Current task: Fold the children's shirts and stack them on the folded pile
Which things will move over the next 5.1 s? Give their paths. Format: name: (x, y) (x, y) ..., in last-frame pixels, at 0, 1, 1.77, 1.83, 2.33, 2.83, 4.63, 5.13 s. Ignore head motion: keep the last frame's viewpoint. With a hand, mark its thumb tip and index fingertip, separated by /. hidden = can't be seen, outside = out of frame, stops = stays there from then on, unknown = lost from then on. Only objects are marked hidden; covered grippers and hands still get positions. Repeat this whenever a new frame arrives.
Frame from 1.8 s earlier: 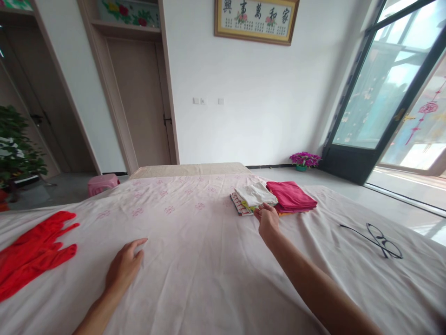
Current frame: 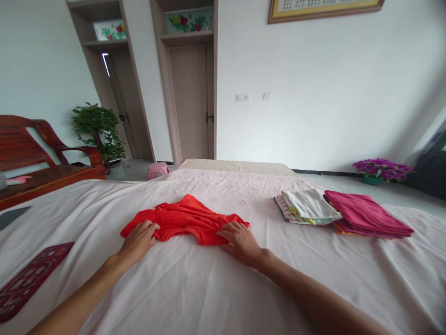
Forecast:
red children's T-shirt: (187, 221) (205, 228) (222, 229) (220, 231) (219, 243) (216, 245) (198, 218) (230, 189)
left hand: (152, 237)/(159, 232) (149, 152)/(149, 151) (193, 257)/(197, 244) (187, 268)/(195, 253) (177, 259)/(180, 262) unknown
right hand: (224, 246)/(217, 239) (285, 146)/(278, 151) (267, 250)/(257, 242) (269, 260)/(257, 250) (257, 238)/(255, 243) (234, 202)/(231, 203) (242, 194)/(238, 197) (332, 140)/(316, 145)

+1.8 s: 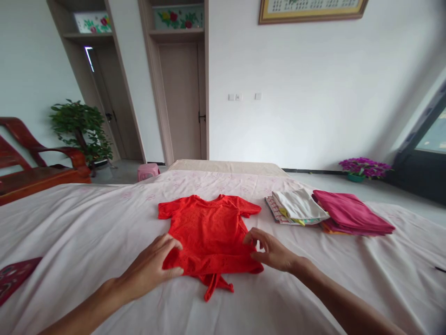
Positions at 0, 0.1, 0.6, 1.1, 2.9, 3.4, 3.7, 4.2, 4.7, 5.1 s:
red children's T-shirt: (210, 234) (208, 236) (206, 250) (205, 250) (181, 226) (200, 202) (201, 250) (209, 248) (208, 253) (207, 252)
left hand: (178, 267)/(182, 252) (171, 280)/(180, 262) (159, 271)/(163, 273) unknown
right hand: (256, 254)/(246, 246) (258, 265)/(246, 256) (246, 242)/(244, 247) (224, 204)/(221, 205) (228, 198)/(226, 200) (318, 142)/(301, 147) (276, 163)/(271, 171) (239, 194)/(238, 193) (250, 209)/(251, 206) (240, 207)/(240, 200)

